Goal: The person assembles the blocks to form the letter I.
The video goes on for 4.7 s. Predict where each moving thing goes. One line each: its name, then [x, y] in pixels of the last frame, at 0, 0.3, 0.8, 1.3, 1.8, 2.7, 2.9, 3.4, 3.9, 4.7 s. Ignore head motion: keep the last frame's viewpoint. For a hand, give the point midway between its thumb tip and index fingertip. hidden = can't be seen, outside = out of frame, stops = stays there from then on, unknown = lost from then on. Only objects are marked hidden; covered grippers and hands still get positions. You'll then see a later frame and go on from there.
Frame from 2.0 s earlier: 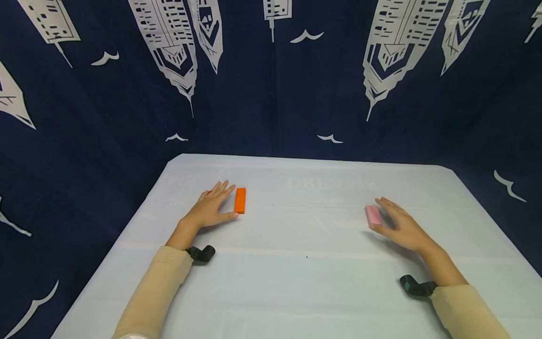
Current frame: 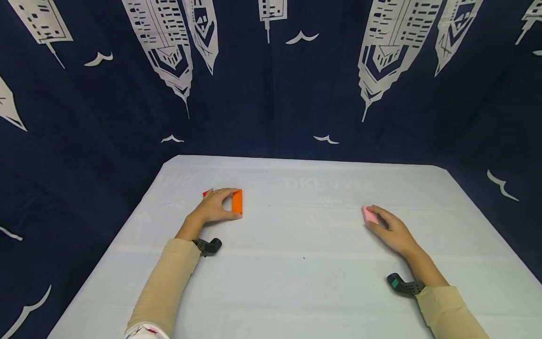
long orange block: [237, 202] [238, 198] [245, 197] [252, 196] [261, 195] [277, 196] [278, 198] [286, 199] [291, 201] [299, 205]
left hand: [246, 202] [248, 200] [254, 198] [261, 197] [270, 196] [285, 197] [287, 198] [295, 200] unknown

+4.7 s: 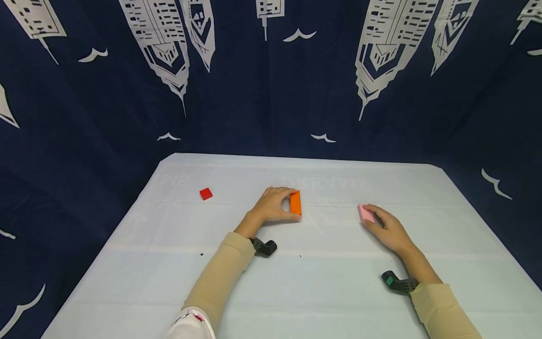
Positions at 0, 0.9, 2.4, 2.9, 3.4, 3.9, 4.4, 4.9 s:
pink block: [366, 215] [366, 215] [365, 216] [364, 215] [360, 214] [353, 215] [344, 215] [338, 214]

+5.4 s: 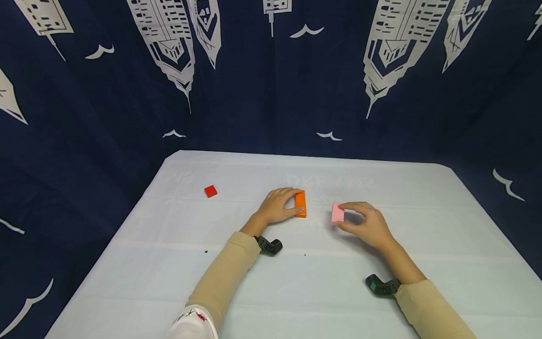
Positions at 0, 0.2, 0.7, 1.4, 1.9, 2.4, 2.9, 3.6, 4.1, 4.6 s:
pink block: [338, 214] [335, 214] [328, 215] [315, 218] [307, 223] [301, 228] stops
right hand: [344, 216] [341, 216] [334, 216] [320, 219] [312, 225] [306, 230] [305, 232] [306, 229] stops

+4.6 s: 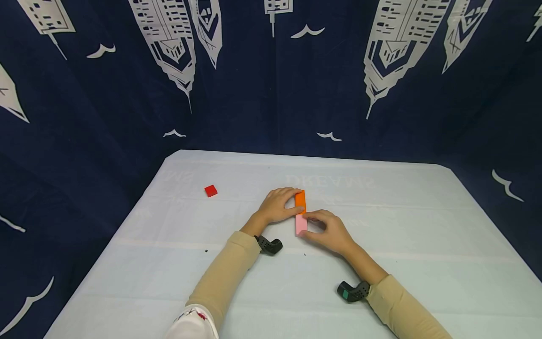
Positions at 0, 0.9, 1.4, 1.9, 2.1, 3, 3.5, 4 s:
left hand: [308, 199] [308, 199] [308, 199] [308, 199] [308, 198] [287, 184] [270, 182] [252, 181]
right hand: [308, 225] [307, 210] stops

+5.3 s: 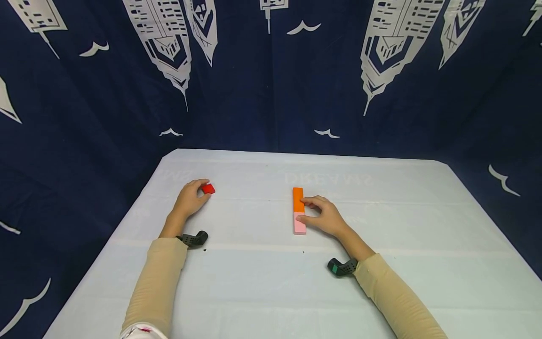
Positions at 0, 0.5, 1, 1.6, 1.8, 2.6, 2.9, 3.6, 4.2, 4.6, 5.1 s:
small red block: [208, 188] [209, 189] [218, 181] [233, 175] [239, 173] [261, 176] [266, 178] [279, 176] [292, 177] [296, 180] [299, 180]
left hand: [215, 188] [215, 187] [224, 180] [239, 174] [246, 172] [268, 175] [272, 176] [286, 175] [299, 176] [302, 178] [305, 178]

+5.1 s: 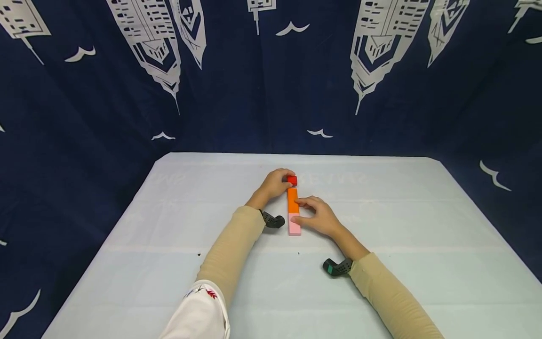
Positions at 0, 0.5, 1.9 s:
left hand: [299, 179] [298, 181] [271, 179]
right hand: [300, 210] [300, 210] [311, 203]

